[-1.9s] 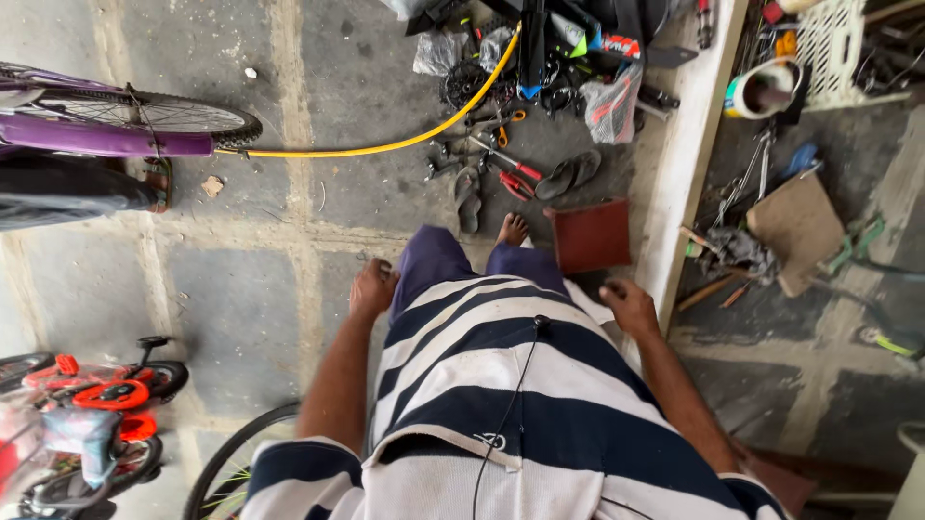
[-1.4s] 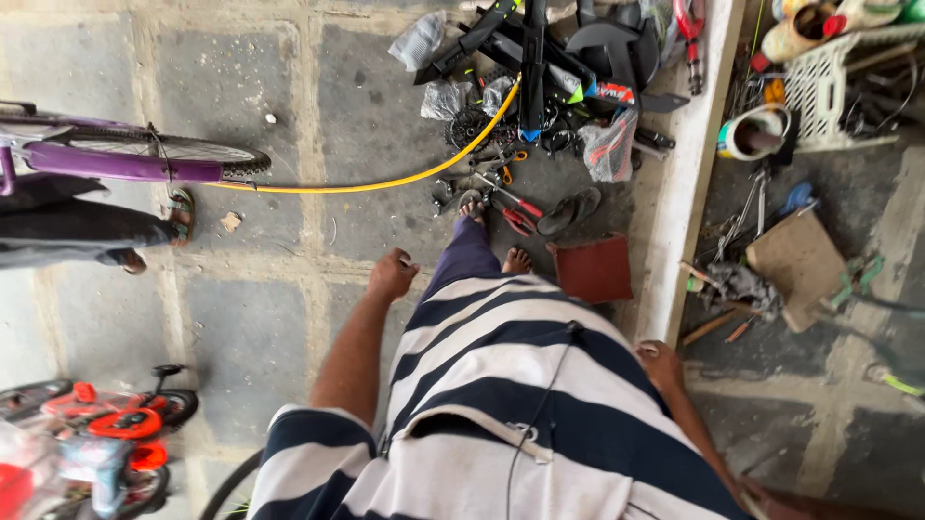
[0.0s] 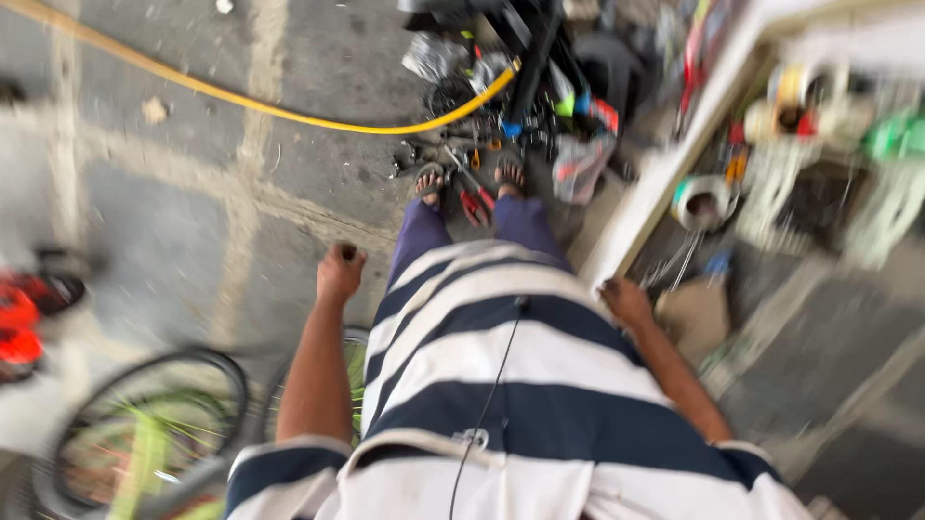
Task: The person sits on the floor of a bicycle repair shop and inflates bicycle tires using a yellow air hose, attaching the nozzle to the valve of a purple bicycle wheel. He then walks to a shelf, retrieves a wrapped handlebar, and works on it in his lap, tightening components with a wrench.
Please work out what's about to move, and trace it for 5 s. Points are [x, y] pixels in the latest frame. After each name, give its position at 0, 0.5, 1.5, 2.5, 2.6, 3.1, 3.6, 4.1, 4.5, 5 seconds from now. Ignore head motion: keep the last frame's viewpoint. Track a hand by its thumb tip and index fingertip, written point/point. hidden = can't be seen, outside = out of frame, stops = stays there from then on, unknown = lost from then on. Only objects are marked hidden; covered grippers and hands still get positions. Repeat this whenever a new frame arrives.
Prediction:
black plastic chain guard: [610, 69] [610, 69] [610, 69] [610, 69] [610, 69] [605, 85] [576, 101] [585, 78] stops
left hand: [375, 237]/[361, 234] [456, 318]/[438, 322] [419, 241]/[410, 236] [424, 243]/[409, 233] [417, 244]/[400, 234] [445, 242]/[432, 234] [450, 244]/[439, 235] [448, 248]/[438, 243] [453, 239]/[444, 234] [451, 223]/[441, 216]
right hand: [586, 271]/[597, 261] [549, 257]/[551, 244] [468, 231]/[458, 219] [601, 134]/[624, 114] [619, 120]/[649, 97] [604, 111]/[629, 99] [591, 119]/[596, 107] [571, 28]/outside [592, 17]/[603, 8] outside

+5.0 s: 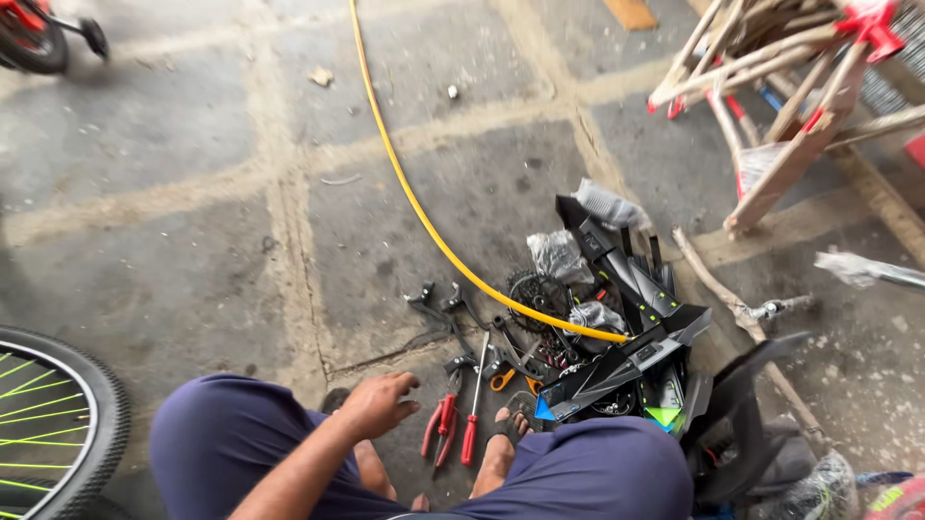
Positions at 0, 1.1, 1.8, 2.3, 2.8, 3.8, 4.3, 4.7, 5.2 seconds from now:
paper-wrapped handlebar with stem: [867, 270] [469, 352] [435, 345] [383, 272] [435, 340] [435, 362] [443, 302] [471, 284] [405, 322]
left hand: [417, 408]/[415, 387] [434, 409]/[437, 348] [437, 361]/[418, 347] [388, 291]/[391, 269] [401, 355]/[382, 323] [331, 379]/[308, 361] [328, 346]/[295, 342] [361, 328]/[331, 303] [411, 343]/[413, 330]
right hand: [865, 342]/[891, 340] [454, 389]/[453, 364] [437, 387]/[439, 344] [463, 357]/[470, 333] [492, 376]/[509, 367] [514, 398]/[533, 382] [501, 339]/[519, 325] [453, 354]/[468, 337] [456, 409]/[461, 385]

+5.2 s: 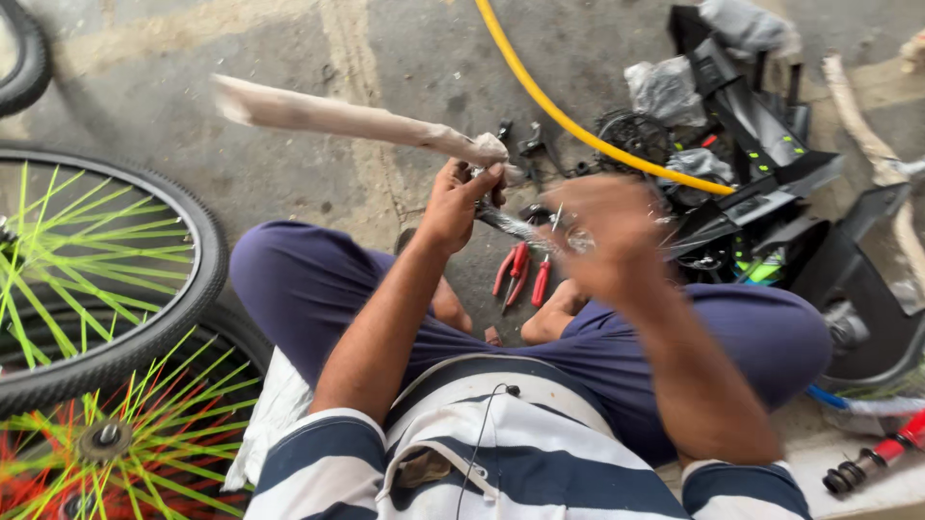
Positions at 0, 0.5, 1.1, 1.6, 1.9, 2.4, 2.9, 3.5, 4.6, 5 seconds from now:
paper-wrapped handlebar with stem: [488, 152] [527, 183] [520, 192] [511, 197] [508, 196] [489, 198] [479, 195] [495, 202] [497, 220] [492, 230]
left hand: [501, 168]/[502, 156] [518, 202]/[520, 180] [498, 212]/[506, 190] [487, 188]/[482, 179] [485, 184]/[474, 170] [477, 210]/[482, 183] [476, 188]/[485, 184] [490, 209]/[491, 198] [491, 222]/[487, 206] [490, 228]/[478, 203]
right hand: [560, 229]/[570, 203] [535, 220]/[547, 183] [520, 221]/[533, 195] [513, 226]/[528, 196] [513, 225]/[527, 198] [500, 229]/[505, 200] [488, 218]/[490, 190] [520, 201]/[518, 194] [511, 226]/[515, 214] [513, 230]/[511, 225]

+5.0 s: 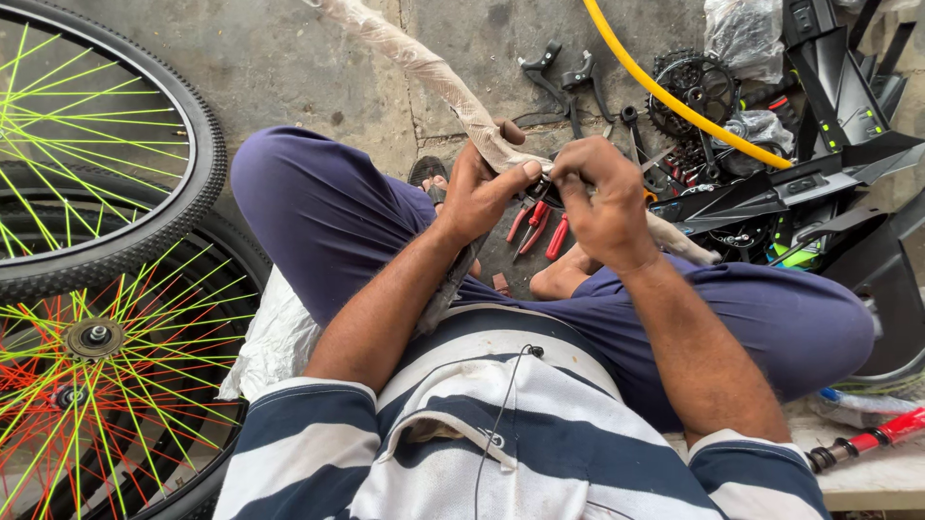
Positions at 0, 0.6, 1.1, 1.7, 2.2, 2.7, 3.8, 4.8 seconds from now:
paper-wrapped handlebar with stem: [535, 169] [521, 158] [520, 156] [528, 177] [501, 172] [509, 175] [479, 204] [469, 215]
left hand: [531, 167]/[521, 135] [502, 147]/[501, 127] [497, 144]/[501, 126] [507, 178]/[499, 140] [480, 151]/[471, 149] [479, 160]/[462, 147] [462, 204]/[458, 180] [455, 212]/[459, 182]
right hand: [561, 173]/[562, 167] [544, 198]/[539, 180] [535, 196]/[557, 151] [523, 218]/[543, 184] [508, 214]/[523, 180] [516, 198]/[534, 189] [496, 228]/[509, 213] [486, 239]/[485, 208]

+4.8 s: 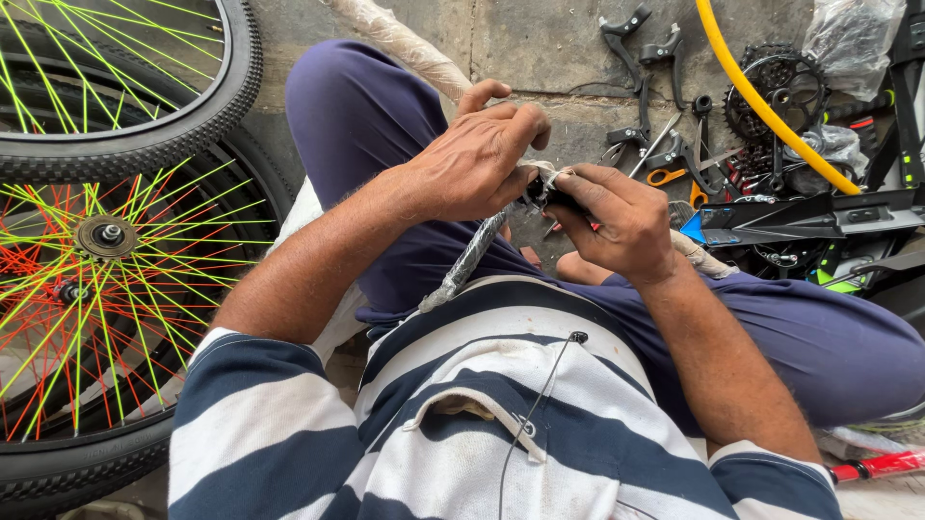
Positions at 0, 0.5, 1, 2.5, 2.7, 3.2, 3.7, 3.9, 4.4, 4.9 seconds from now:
paper-wrapped handlebar with stem: [539, 181] [541, 164] [572, 131] [533, 68] [519, 66] [529, 68] [582, 11] [604, 7] [585, 11] [581, 6]
bubble-wrap bag with orange-red parts: hidden hidden hidden [736, 364] [736, 364] [705, 307] [705, 318] stops
left hand: [523, 174]/[538, 142] [522, 156]/[527, 116] [560, 97]/[525, 49] [540, 95]/[527, 70] [525, 90]/[510, 65] [534, 93]/[515, 59] [578, 46]/[564, 25] [600, 41]/[590, 23] [587, 42]/[578, 31] [576, 38]/[567, 23]
right hand: [549, 210]/[560, 177] [573, 215]/[593, 165] [609, 190]/[628, 155] [791, 384]/[806, 398] [707, 365]/[732, 388] [660, 309]/[667, 313] [624, 361]/[640, 365] [616, 430]/[628, 436] outside outside

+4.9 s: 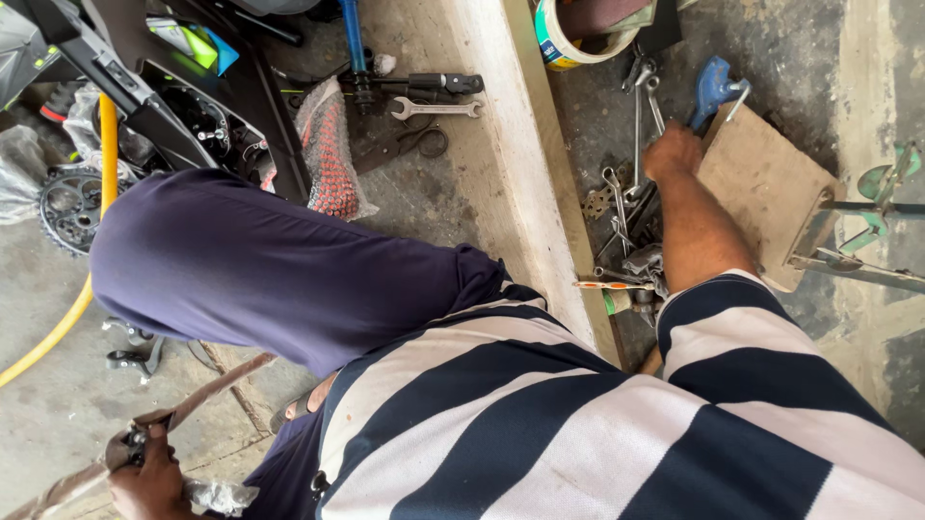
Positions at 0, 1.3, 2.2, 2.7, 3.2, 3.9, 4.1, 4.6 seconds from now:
paper-wrapped handlebar with stem: [133, 441] [185, 433] [192, 412] [219, 358] [192, 345] [193, 348] [191, 360] [195, 353]
silver ring wrench: [658, 121] outside outside [180, 475] [191, 414] [149, 378] [166, 413] [133, 386]
left hand: [160, 425]/[155, 433] [200, 411]/[182, 433] [209, 404]/[194, 409] [240, 359]/[221, 371] [203, 363]/[198, 367] [191, 365]/[197, 364] [192, 374]/[193, 375] [198, 366]/[200, 367]
right hand: [644, 138]/[666, 126] outside [162, 422]/[156, 423] [237, 356]/[241, 344] [235, 331]/[257, 311] [218, 355]/[217, 330] [210, 365]/[209, 345] [221, 342]/[223, 331]

